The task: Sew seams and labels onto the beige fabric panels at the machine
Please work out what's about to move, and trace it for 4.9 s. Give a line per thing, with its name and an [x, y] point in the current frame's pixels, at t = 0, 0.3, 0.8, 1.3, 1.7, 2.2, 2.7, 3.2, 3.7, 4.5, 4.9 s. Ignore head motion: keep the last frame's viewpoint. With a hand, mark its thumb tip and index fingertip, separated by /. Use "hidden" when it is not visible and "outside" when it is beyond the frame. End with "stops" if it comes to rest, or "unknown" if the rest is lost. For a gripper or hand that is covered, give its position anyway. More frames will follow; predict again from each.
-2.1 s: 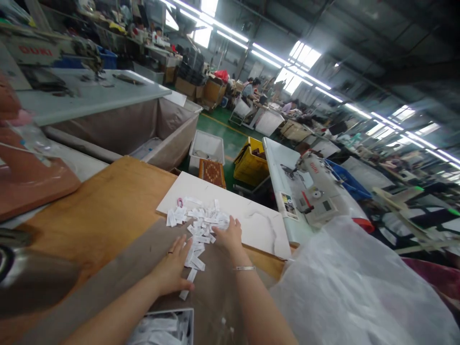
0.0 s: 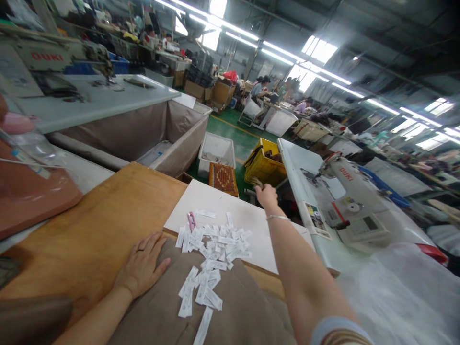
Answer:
pink thread snips: [191, 220] [191, 220] [191, 220] [191, 220] [191, 220] [191, 220] [191, 220] [191, 220] [191, 225] [185, 203] [180, 204]
right hand: [241, 195]/[244, 192] [225, 243]/[230, 241] [232, 253]/[231, 258] [227, 236]/[227, 231] [238, 227]/[235, 231] [220, 254]/[221, 253] [227, 227]/[231, 228] [244, 197]/[245, 199] [191, 219]/[195, 216] [191, 201]/[198, 206] [192, 223]/[192, 225]

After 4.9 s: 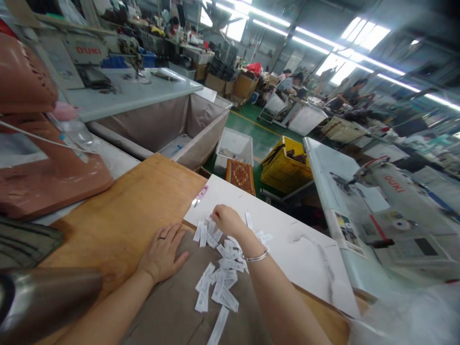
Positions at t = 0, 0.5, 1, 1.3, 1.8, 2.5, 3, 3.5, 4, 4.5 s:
pile of white labels: [223, 259] [223, 259] [219, 256] [208, 286] [192, 266] outside hidden outside outside outside
left hand: [184, 251]/[184, 232] [184, 251]/[184, 232] [186, 252]/[183, 224] [186, 251]/[184, 226] [184, 256]/[191, 244] outside unknown
right hand: [211, 216]/[211, 217] [215, 214]/[213, 214] [225, 267]/[225, 229] [216, 292]/[207, 279] [183, 289]/[191, 244] outside unknown

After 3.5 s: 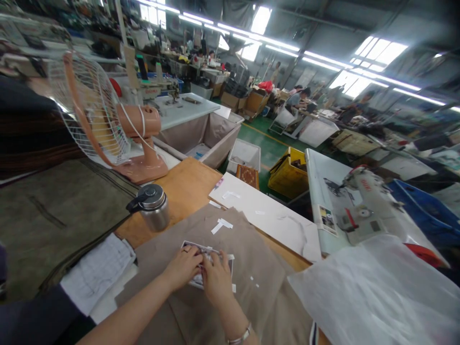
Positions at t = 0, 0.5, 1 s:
left hand: [200, 266]/[203, 261] [188, 272]/[192, 254] [203, 268]/[209, 253]
right hand: [207, 268]/[201, 255] [224, 267]/[223, 253] [204, 271]/[200, 258]

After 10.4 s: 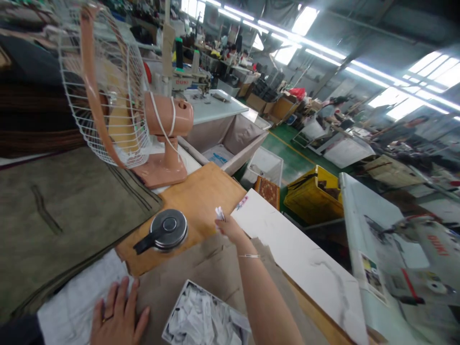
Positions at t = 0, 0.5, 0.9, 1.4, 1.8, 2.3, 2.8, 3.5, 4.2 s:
right hand: [216, 219]/[217, 222] outside/[214, 306] outside/[192, 319] [255, 330]/[254, 323] [263, 344]/outside [237, 339]/[235, 307] outside [246, 335]/[248, 327] outside/[214, 338]

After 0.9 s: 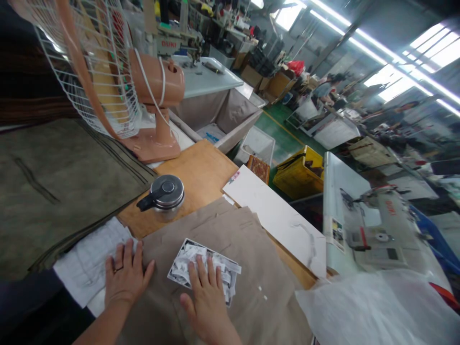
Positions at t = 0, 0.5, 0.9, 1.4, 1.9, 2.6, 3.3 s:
right hand: [187, 296]/[190, 263] [241, 267]/[240, 263] [246, 272]/[244, 276] [227, 272]/[225, 253] [240, 281]/[241, 282] [234, 270]/[235, 266] [214, 291]/[209, 271]

